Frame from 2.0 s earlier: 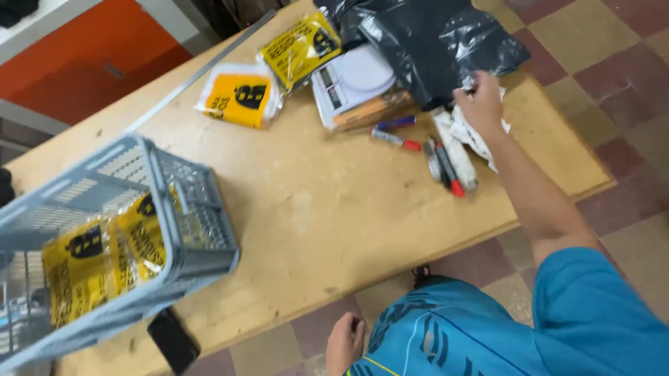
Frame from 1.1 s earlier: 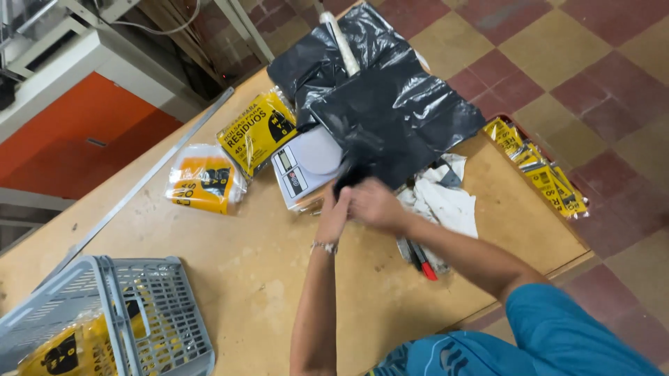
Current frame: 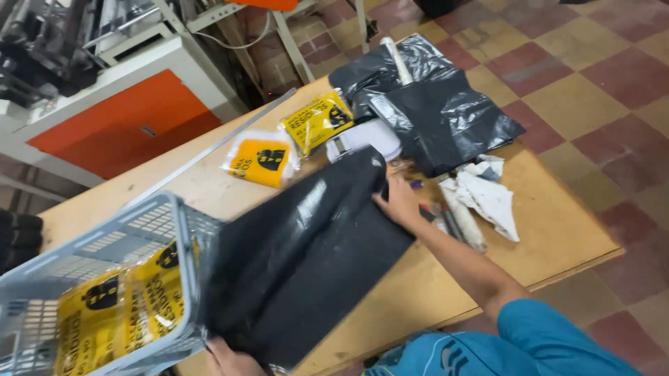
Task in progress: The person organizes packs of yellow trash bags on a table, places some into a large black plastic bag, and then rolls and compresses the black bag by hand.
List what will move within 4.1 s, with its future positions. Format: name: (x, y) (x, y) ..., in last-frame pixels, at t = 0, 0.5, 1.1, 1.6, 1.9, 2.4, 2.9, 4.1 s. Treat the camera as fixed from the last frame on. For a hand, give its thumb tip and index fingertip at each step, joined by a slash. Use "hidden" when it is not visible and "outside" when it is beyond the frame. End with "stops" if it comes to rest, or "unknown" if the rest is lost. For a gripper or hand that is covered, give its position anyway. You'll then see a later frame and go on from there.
large black plastic bag: (298, 261) (325, 311) (328, 311) (304, 309) (293, 324) (305, 323) (304, 322) (359, 277)
right hand: (375, 195)/(386, 178) (367, 245)/(376, 233) (342, 302)/(341, 269) (361, 296)/(365, 290) (347, 304)/(351, 297) (340, 310)/(352, 302) (347, 318)/(355, 308) (388, 251)/(391, 239)

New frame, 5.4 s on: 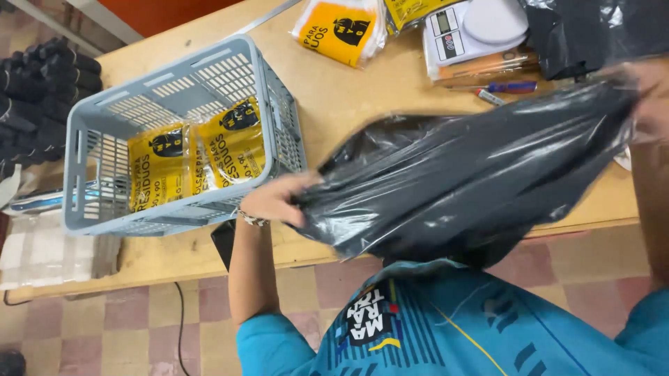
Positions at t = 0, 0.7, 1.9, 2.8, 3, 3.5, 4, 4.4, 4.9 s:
large black plastic bag: (460, 178) (430, 202) (411, 162) (392, 118) stops
yellow trash bag pack: (232, 144) (232, 144) (232, 144) (232, 144) (232, 144) (270, 140) (253, 146) (239, 153) (213, 154)
left hand: (303, 212)/(315, 182) (300, 173)/(310, 162) (393, 181)/(380, 169) (314, 244)/(313, 250) (259, 252)/(259, 258) (210, 281)/(215, 287) (209, 264)/(214, 270) (204, 265)/(212, 271) (204, 254)/(214, 258)
right hand: (611, 131)/(583, 117) (571, 190)/(545, 185) (453, 158)/(455, 147) (373, 77)/(380, 79) (232, 105)/(234, 105) (255, 91)/(284, 92) (224, 107)/(259, 102) (198, 108)/(230, 105) (173, 107)/(200, 96)

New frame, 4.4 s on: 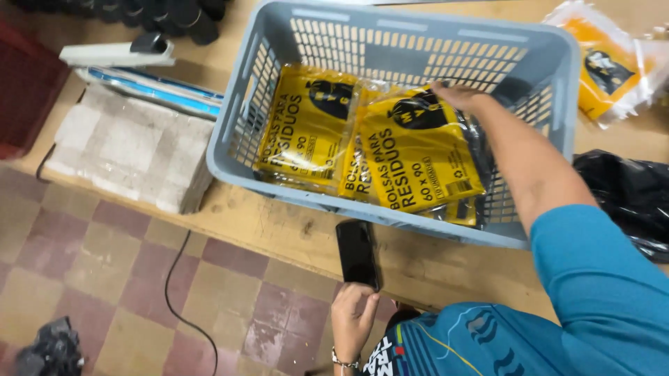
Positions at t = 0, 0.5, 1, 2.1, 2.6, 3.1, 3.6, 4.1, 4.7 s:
yellow trash bag pack: (420, 151) (429, 153) outside outside outside (651, 318) (519, 286) (545, 298) (545, 298)
left hand: (376, 292)/(375, 299) (410, 295)/(408, 299) (532, 254)/(588, 245) outside/(647, 305) outside/(667, 308) (598, 312)/(565, 291) (470, 273)/(457, 261) outside/(657, 321) outside
right hand: (426, 84)/(443, 91) (440, 80)/(453, 74) outside outside outside outside (647, 332)/(661, 307) outside outside

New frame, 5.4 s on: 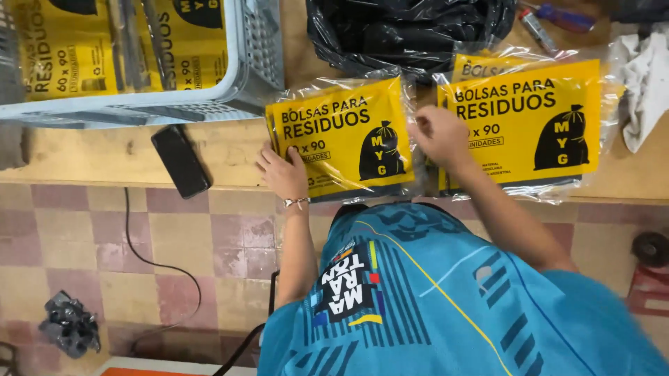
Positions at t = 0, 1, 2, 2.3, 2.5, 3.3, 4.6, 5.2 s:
yellow trash bag pack: (341, 138) (323, 149) hidden hidden hidden hidden hidden hidden
yellow trash bag pack: (525, 125) (430, 141) (320, 137) (320, 137) (320, 137) (320, 137) hidden hidden
yellow trash bag pack: hidden (554, 124) (554, 124) (555, 126) (551, 122) (443, 130) (365, 142) hidden
yellow trash bag pack: hidden hidden hidden hidden hidden (564, 128) hidden (355, 133)
yellow trash bag pack: (190, 44) (190, 44) (190, 44) (190, 44) (190, 44) (190, 44) (213, 52) (171, 35)
left hand: (292, 149)/(276, 143) (387, 162)/(371, 149) (468, 129)/(458, 111) (474, 126)/(465, 117) (479, 121)/(460, 104) (385, 143)/(379, 131) (213, 9)/outside outside
right hand: (404, 128)/(414, 122) (477, 123)/(484, 130) (487, 162)/(510, 134) (482, 160)/(503, 130) (483, 158)/(503, 129) (492, 127)/(496, 132) unknown

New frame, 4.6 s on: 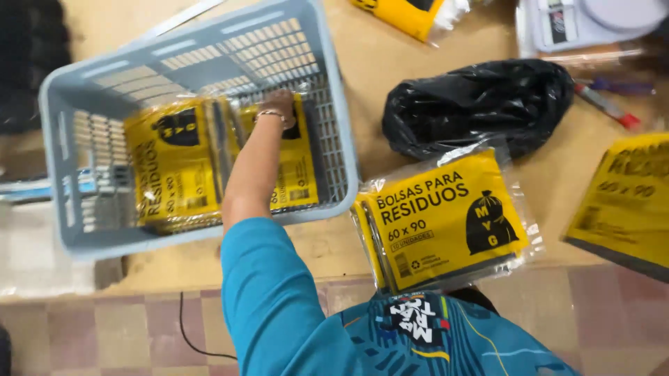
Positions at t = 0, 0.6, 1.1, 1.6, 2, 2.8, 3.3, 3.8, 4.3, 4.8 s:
large black plastic bag: (479, 107) (479, 107) (479, 107) (479, 107) (479, 107) (479, 107) (479, 107) (479, 107) (479, 107) (471, 199)
yellow trash bag pack: hidden (457, 223) (441, 233) (422, 244) hidden hidden hidden hidden hidden hidden
yellow trash bag pack: (287, 157) (277, 161) (490, 211) (527, 246) (468, 222) (447, 229) (455, 246) (521, 219) (503, 97) (489, 109)
left hand: (292, 125)/(289, 94) (252, 119)/(250, 117) (582, 345)/(590, 330) (444, 266)/(450, 255) (418, 249)/(401, 246) (403, 250)/(366, 240) (429, 259)/(383, 249) (499, 251)/(443, 226) (484, 100)/(443, 107) (462, 223)/(460, 222)

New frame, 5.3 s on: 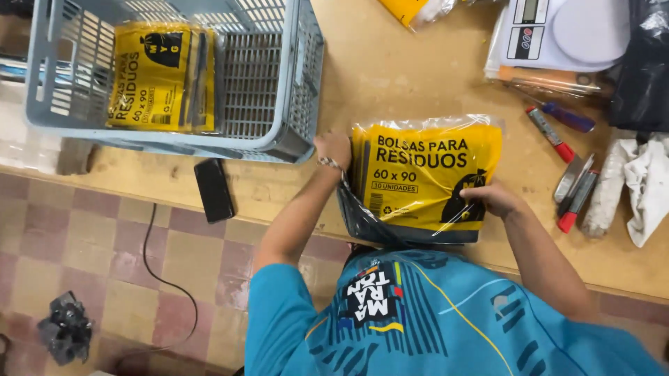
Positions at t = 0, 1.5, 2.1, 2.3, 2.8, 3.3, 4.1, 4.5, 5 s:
large black plastic bag: (371, 221) (446, 155) (412, 147) (401, 150) (418, 163) (440, 129) (455, 97) (416, 73) (216, 77)
yellow trash bag pack: (426, 178) hidden (477, 161) (468, 165) (439, 165) (423, 141) hidden hidden hidden
left hand: (344, 141)/(343, 143) (402, 203)/(397, 211) (390, 226)/(388, 226) (396, 234)/(390, 228) (408, 226)/(410, 210) (459, 197)/(434, 201) (350, 91)/(343, 64) (355, 121)/(351, 82) (144, 214)/(150, 211)
right hand: (457, 198)/(460, 177) (484, 207)/(461, 198) (432, 167)/(428, 161) (429, 160)/(428, 157) (445, 202)/(446, 171) (456, 139)/(449, 128) (576, 66)/(610, 60) (512, 48)/(523, 20) (158, 64)/(190, 61)

